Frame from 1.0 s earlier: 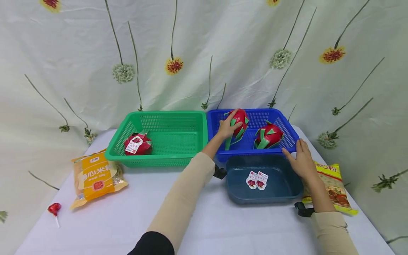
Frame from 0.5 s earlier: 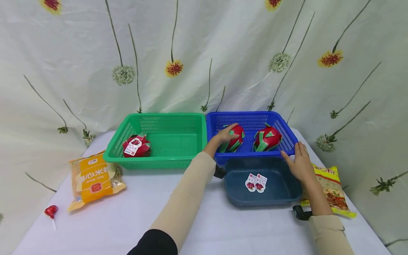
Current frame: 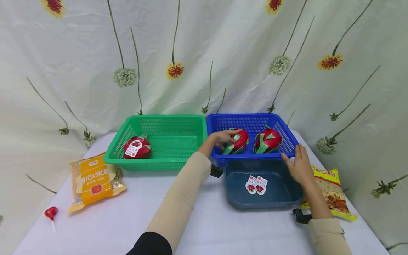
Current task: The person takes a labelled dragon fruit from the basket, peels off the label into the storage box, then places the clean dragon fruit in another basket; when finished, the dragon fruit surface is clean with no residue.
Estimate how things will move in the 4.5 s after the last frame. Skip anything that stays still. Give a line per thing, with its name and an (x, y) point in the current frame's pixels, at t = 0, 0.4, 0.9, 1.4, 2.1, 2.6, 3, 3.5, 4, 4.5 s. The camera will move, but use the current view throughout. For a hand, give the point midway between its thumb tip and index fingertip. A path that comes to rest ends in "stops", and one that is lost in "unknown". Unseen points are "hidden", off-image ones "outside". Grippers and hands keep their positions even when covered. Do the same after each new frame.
red and green dragon fruit: (237, 141) (242, 139) (246, 138) (242, 139) stops
left hand: (231, 135) (236, 132) (237, 130) (202, 126) (111, 164) (110, 159) (109, 159) (109, 160) (114, 161) (114, 162)

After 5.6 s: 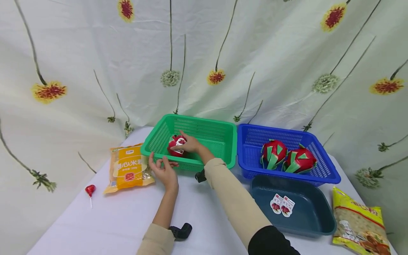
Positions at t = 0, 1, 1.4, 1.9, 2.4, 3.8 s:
red and green dragon fruit: (178, 146) (211, 135) (229, 209) (219, 207) (213, 200) (211, 199)
white and red fruit label sticker: (180, 145) (221, 136) (241, 210) (228, 206) (223, 201) (217, 198)
left hand: (150, 154) (150, 151) (151, 151) (151, 151) (151, 151) (204, 195)
right hand: (168, 138) (204, 131) (221, 203) (211, 203) (213, 198) (212, 197)

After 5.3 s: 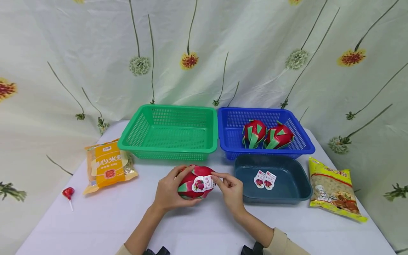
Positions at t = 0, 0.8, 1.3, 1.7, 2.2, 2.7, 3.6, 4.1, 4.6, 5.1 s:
white and red fruit label sticker: (203, 183) (203, 185) (232, 185) (273, 181) (267, 180) stops
right hand: (205, 175) (205, 183) (237, 180) (269, 170) (258, 172) (254, 176) (253, 175) (253, 177) (262, 166) (300, 143)

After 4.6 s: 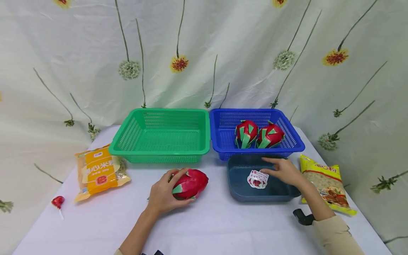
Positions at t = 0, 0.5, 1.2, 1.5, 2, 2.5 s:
red and green dragon fruit: (190, 183) (189, 183) (190, 180) (207, 161) (243, 122) (267, 134)
right hand: (254, 165) (290, 141) (287, 143) stops

